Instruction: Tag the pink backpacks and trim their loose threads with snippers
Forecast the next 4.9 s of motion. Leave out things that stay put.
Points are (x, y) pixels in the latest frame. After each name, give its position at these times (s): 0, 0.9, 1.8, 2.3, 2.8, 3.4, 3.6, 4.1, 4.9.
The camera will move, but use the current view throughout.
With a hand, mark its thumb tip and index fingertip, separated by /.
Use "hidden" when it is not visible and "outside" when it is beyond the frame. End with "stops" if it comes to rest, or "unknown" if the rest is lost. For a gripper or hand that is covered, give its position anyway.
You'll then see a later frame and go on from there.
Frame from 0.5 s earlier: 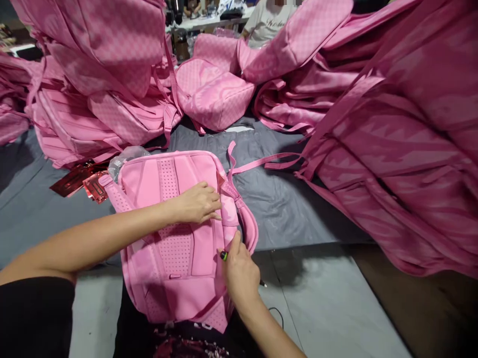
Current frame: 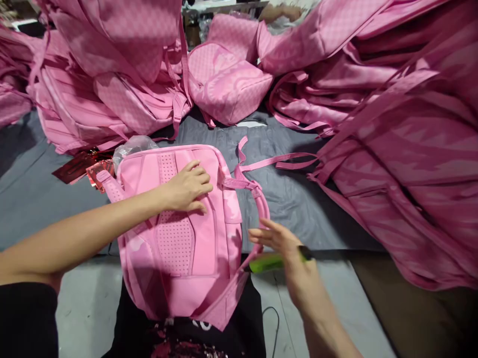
pink backpack: (179, 234) (172, 230) (184, 229) (203, 184) (185, 217) (189, 234) (177, 236) stops
green pen-shaped thread trimmer: (278, 260) (262, 235) (246, 241) (422, 13) (354, 108) (221, 281) (226, 295) (225, 243) (211, 223)
left hand: (208, 212)/(203, 193) (211, 218)/(202, 205) (190, 188)/(185, 158) (120, 242)/(122, 213) (122, 240)/(122, 218) (226, 213)/(229, 197) (221, 223)/(217, 219) (210, 228)/(210, 230) (188, 178)/(178, 158)
right hand: (272, 235)/(252, 224) (245, 223)/(248, 218) (216, 234)/(220, 216) outside/(343, 24) (298, 133)/(276, 135) (212, 269)/(211, 257) (214, 280)/(211, 271) (230, 232)/(219, 227) (218, 209)/(214, 210)

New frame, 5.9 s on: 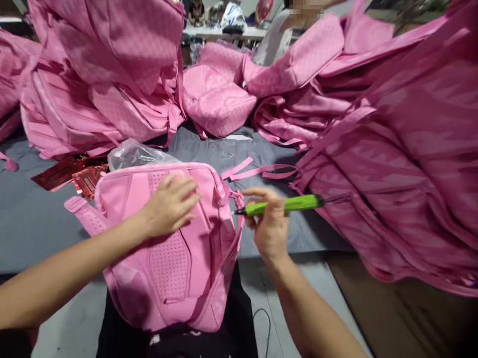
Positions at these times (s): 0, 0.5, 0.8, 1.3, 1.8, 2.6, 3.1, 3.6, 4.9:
pink backpack: (168, 247) (168, 235) (165, 233) (165, 232) (164, 227) (151, 255) (100, 269) (31, 287) (212, 285)
green pen-shaped thread trimmer: (280, 206) (249, 251) (240, 257) (243, 250) (240, 240) (244, 248) (142, 182) (190, 183) (222, 307)
clear plastic bag: (136, 157) (136, 157) (136, 157) (136, 157) (136, 157) (136, 157) (143, 161) (188, 166) (189, 166)
left hand: (195, 215)/(198, 195) (207, 233)/(204, 238) (206, 236)/(204, 241) (206, 234)/(203, 239) (208, 229)/(203, 235) (180, 243)/(174, 249) unknown
right hand: (260, 200)/(238, 196) (229, 237)/(226, 241) (219, 241)/(217, 238) (220, 234)/(218, 239) (221, 231)/(218, 239) (225, 239)/(218, 241) (140, 181)/(133, 170) (185, 183)/(187, 173) (207, 278)/(197, 279)

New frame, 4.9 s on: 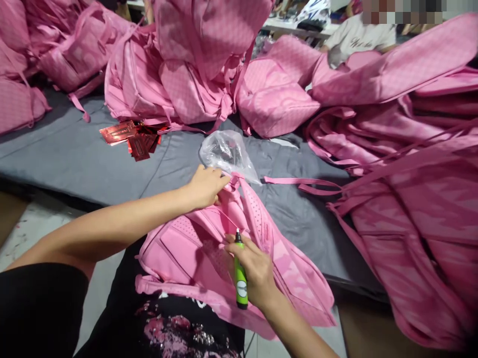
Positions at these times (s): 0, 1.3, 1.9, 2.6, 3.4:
pink backpack: (228, 257) (231, 250) (235, 247) (239, 247) (240, 249)
green pen-shaped thread trimmer: (240, 271) (249, 204) (244, 208) (240, 204) (227, 196)
left hand: (217, 197)/(226, 178) (225, 200)/(236, 170) (222, 201)/(234, 175) (207, 197)/(227, 173) (196, 194)/(224, 175)
right hand: (230, 246)/(223, 242) (242, 208)/(246, 188) (243, 211)/(243, 189) (241, 208)/(239, 180) (230, 201)/(227, 175)

